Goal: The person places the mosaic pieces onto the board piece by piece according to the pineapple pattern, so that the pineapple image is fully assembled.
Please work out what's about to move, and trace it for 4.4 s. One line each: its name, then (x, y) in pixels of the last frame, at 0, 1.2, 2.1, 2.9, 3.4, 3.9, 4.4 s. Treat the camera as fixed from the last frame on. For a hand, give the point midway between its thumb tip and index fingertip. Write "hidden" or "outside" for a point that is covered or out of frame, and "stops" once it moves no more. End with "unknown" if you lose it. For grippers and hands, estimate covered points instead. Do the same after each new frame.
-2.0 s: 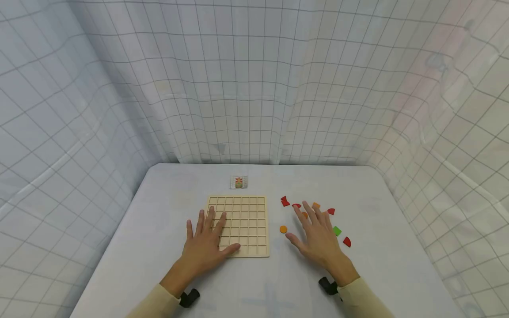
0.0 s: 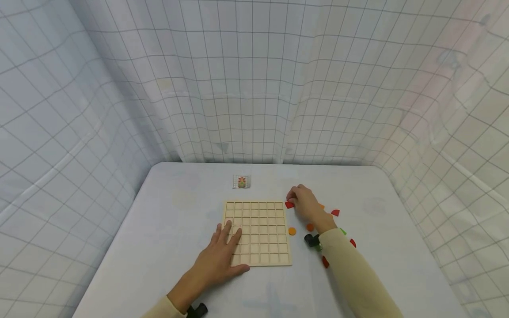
red triangle mosaic piece: (289, 199) (257, 210) (254, 214) stops
right hand: (281, 199) (248, 208) (244, 214) (251, 210) (270, 206) (289, 204) (304, 205)

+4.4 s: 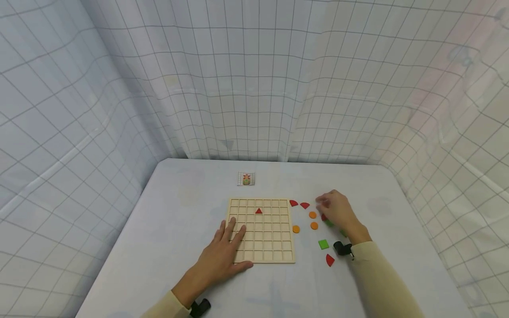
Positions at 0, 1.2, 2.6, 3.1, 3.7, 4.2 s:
orange square mosaic piece: (323, 205) (307, 206) (262, 216) (259, 217) stops
right hand: (308, 203) (296, 205) (252, 220) (248, 219) (253, 215) (276, 202)

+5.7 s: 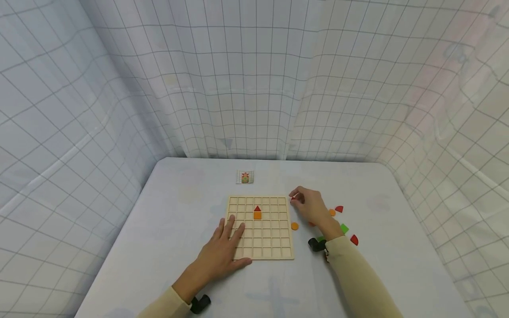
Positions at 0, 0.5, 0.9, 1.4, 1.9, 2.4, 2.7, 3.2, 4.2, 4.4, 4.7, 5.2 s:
red quarter-circle mosaic piece: (293, 198) (280, 205) (271, 212) (269, 214) stops
right hand: (282, 199) (272, 205) (263, 212) (259, 214) (258, 214) (256, 215) (256, 215) (263, 210) (293, 204) (293, 205) (293, 205) (284, 204)

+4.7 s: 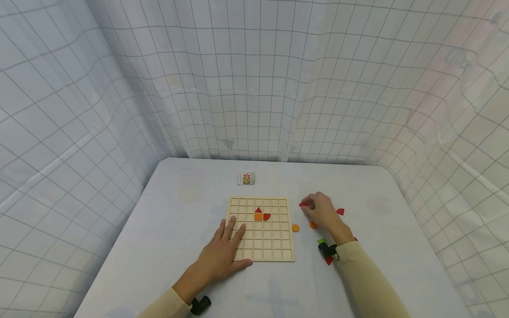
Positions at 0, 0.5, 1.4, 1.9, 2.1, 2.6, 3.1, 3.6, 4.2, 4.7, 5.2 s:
red quarter-circle mosaic piece: (303, 204) (295, 204) (254, 215) stops
right hand: (294, 206) (285, 206) (247, 217) (244, 223) (243, 223) (241, 220) (242, 218) (244, 217) (267, 212) (296, 210) (301, 214)

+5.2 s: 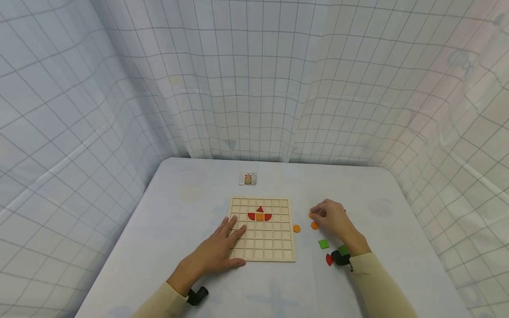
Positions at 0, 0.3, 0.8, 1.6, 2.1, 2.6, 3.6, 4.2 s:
orange round mosaic piece: (313, 215) (312, 215) (299, 216) (264, 219) (260, 223) stops
right hand: (303, 215) (302, 216) (289, 216) (256, 224) (250, 228) (249, 218) (267, 215) (294, 220)

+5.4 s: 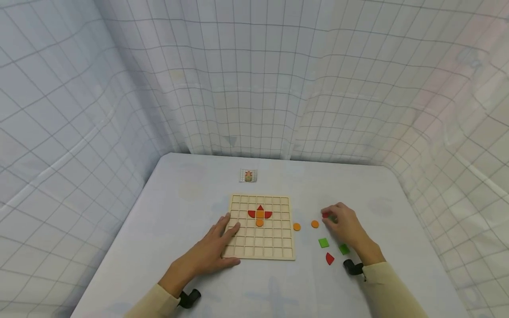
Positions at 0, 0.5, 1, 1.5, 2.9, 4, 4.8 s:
red quarter-circle mosaic piece: (325, 216) (322, 214) (313, 215) (293, 222) (273, 223) (268, 224) (268, 225)
right hand: (314, 217) (311, 216) (303, 218) (283, 225) (263, 227) (262, 224) (314, 209)

